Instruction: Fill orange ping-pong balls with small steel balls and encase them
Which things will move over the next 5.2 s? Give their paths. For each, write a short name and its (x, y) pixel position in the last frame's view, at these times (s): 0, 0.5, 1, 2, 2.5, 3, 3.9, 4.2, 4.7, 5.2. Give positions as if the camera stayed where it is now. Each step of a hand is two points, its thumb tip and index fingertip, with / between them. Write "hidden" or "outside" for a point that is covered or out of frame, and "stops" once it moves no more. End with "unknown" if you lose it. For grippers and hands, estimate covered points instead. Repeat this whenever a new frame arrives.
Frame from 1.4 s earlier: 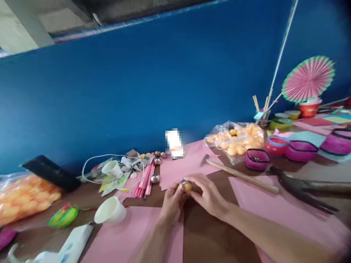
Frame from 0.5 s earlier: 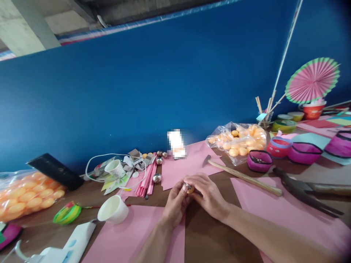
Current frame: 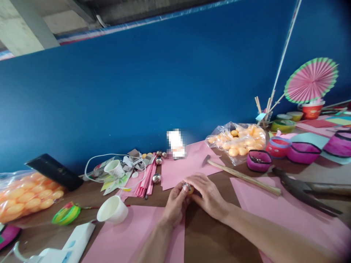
orange ping-pong ball with metal half shell: (188, 188) (189, 188) (190, 187) (174, 179) (176, 181) (178, 183) stops
left hand: (188, 187)/(192, 183) (190, 189)/(194, 182) (190, 189)/(192, 181) (175, 181)/(174, 173) (179, 183)/(175, 174) (176, 181)/(177, 175) (178, 182)/(180, 177) stops
right hand: (193, 193)/(184, 181) (194, 191)/(185, 180) (195, 192)/(186, 181) (199, 180)/(195, 180) (194, 188)/(188, 188) (197, 188)/(196, 189) (197, 187)/(196, 191) (197, 188)/(196, 192) (197, 185)/(195, 187) (197, 185)/(195, 186)

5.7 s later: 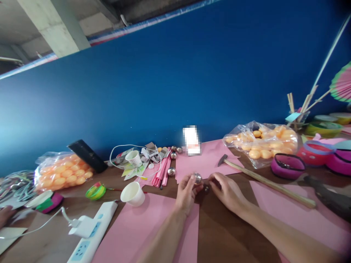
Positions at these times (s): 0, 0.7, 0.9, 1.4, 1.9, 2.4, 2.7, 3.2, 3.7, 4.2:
left hand: (194, 177)/(196, 174) (194, 177)/(196, 174) (194, 177)/(196, 174) (200, 180)/(197, 172) (202, 181)/(198, 174) (205, 185)/(199, 175) (205, 186)/(198, 173) (206, 187)/(200, 175) (202, 182)/(198, 172) (204, 183)/(199, 173)

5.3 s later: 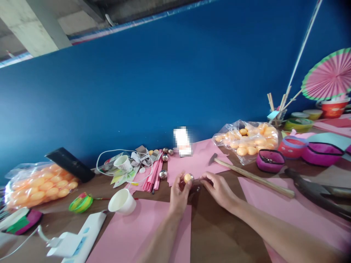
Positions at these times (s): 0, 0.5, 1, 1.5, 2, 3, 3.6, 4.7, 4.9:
left hand: (190, 180)/(186, 172) (187, 180)/(187, 173) (190, 180)/(188, 176) (189, 180)/(186, 172) (191, 181)/(188, 174) (194, 184)/(189, 172) (196, 186)/(191, 174) stops

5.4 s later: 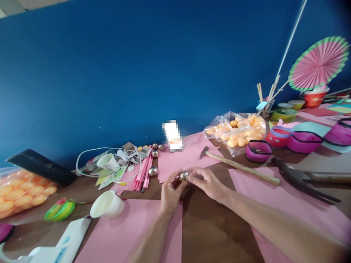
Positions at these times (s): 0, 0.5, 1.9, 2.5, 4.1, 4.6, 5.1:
right hand: (190, 178)/(190, 182) (189, 178)/(191, 182) (190, 178)/(191, 180) (190, 178)/(191, 176) (174, 200)/(161, 195) (235, 167)/(216, 156) (233, 166)/(222, 158)

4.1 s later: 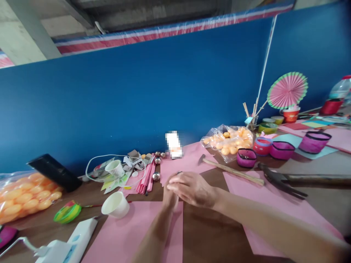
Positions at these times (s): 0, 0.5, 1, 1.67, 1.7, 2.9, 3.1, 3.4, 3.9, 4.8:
small hammer with light wooden handle: (228, 169) (227, 168) (224, 167) (212, 178) (212, 180) (208, 183) (209, 182) (208, 184) (209, 180) (208, 183)
right hand: (177, 192)/(167, 188) (227, 170)/(211, 160) (225, 169)/(216, 163) (222, 186)/(209, 175) (222, 186)/(209, 176) (215, 186)/(206, 177) stops

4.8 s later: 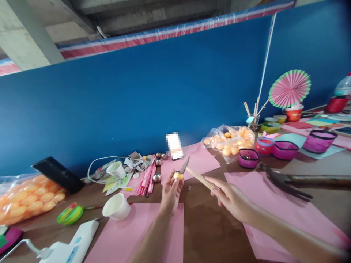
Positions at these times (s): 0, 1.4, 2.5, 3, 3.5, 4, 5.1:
small hammer with light wooden handle: (208, 185) (209, 185) (207, 189) (210, 186) (210, 187) (208, 189) (236, 170)
left hand: (178, 178)/(175, 170) (178, 179)/(178, 175) stops
right hand: (214, 187)/(206, 177) (215, 188)/(206, 178) (215, 191)/(206, 181) (216, 189)/(208, 178) (216, 190)/(208, 180) (216, 192)/(207, 182) (239, 171)/(225, 164)

